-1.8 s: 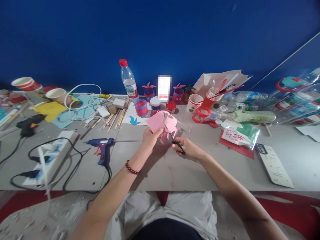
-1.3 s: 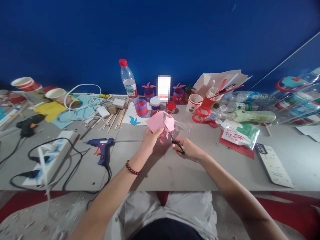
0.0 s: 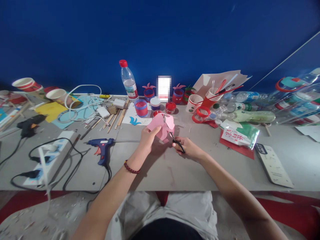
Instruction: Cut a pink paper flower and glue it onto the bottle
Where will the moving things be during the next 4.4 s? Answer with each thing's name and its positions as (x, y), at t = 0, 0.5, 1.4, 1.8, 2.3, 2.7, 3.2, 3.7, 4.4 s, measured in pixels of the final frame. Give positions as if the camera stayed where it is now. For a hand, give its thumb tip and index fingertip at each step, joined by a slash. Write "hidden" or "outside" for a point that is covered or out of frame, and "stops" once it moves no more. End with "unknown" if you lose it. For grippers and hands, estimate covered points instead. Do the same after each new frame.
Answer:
pink paper sheet: (161, 125) (163, 126) (164, 128) (165, 126) (166, 129) stops
black-handled scissors: (174, 140) (176, 139) (176, 141) (179, 143) (181, 145) (182, 146) (181, 148) stops
left hand: (161, 126)/(159, 124) (165, 127)/(163, 128) (162, 124)/(161, 121) (166, 128)/(161, 131) (165, 127)/(161, 127) (166, 130)/(163, 125) (168, 129)/(166, 130) (168, 129)/(165, 131) (168, 130)/(164, 132)

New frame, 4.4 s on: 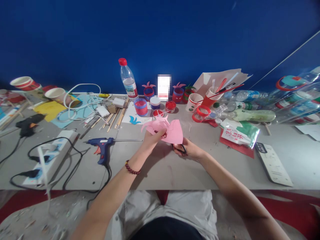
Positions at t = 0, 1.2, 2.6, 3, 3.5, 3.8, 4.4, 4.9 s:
left hand: (168, 129)/(164, 131) (167, 128)/(164, 130) (168, 128)/(165, 128) (168, 128)/(164, 129) (165, 125)/(161, 124) (165, 126)/(160, 126) stops

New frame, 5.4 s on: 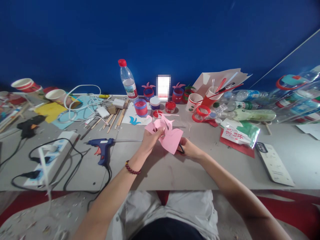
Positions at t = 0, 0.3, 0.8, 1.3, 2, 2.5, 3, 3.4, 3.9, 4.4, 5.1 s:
pink paper sheet: (166, 132) (163, 131) (162, 130) (161, 129) (160, 127) (160, 126) stops
black-handled scissors: (181, 147) (179, 145) (175, 141) (175, 141) stops
left hand: (165, 128)/(162, 129) (163, 126)/(160, 127) (162, 126)/(160, 125) (162, 126)/(160, 127) (161, 125)/(158, 131) (161, 126)/(159, 129) (161, 127)/(160, 125) (162, 127)/(160, 126) (160, 125)/(157, 129) (162, 126)/(157, 132) (161, 125)/(156, 133)

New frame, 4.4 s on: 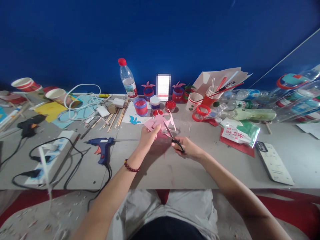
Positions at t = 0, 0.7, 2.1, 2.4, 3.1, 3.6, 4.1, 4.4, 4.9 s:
pink paper sheet: (158, 125) (157, 125) hidden (161, 125) (161, 124) (162, 124) (162, 125) (163, 118) (161, 120)
black-handled scissors: (173, 138) (173, 138) (175, 137) (175, 136) (176, 137) (177, 137) (178, 134) (180, 131) (177, 134)
right hand: (170, 143)/(175, 147) (169, 143)/(176, 147) (170, 141)/(176, 146) (171, 140)/(177, 145) (173, 142)/(180, 145) (173, 142)/(178, 145) (174, 139)/(179, 142) (176, 135)/(180, 139) (173, 137)/(177, 141)

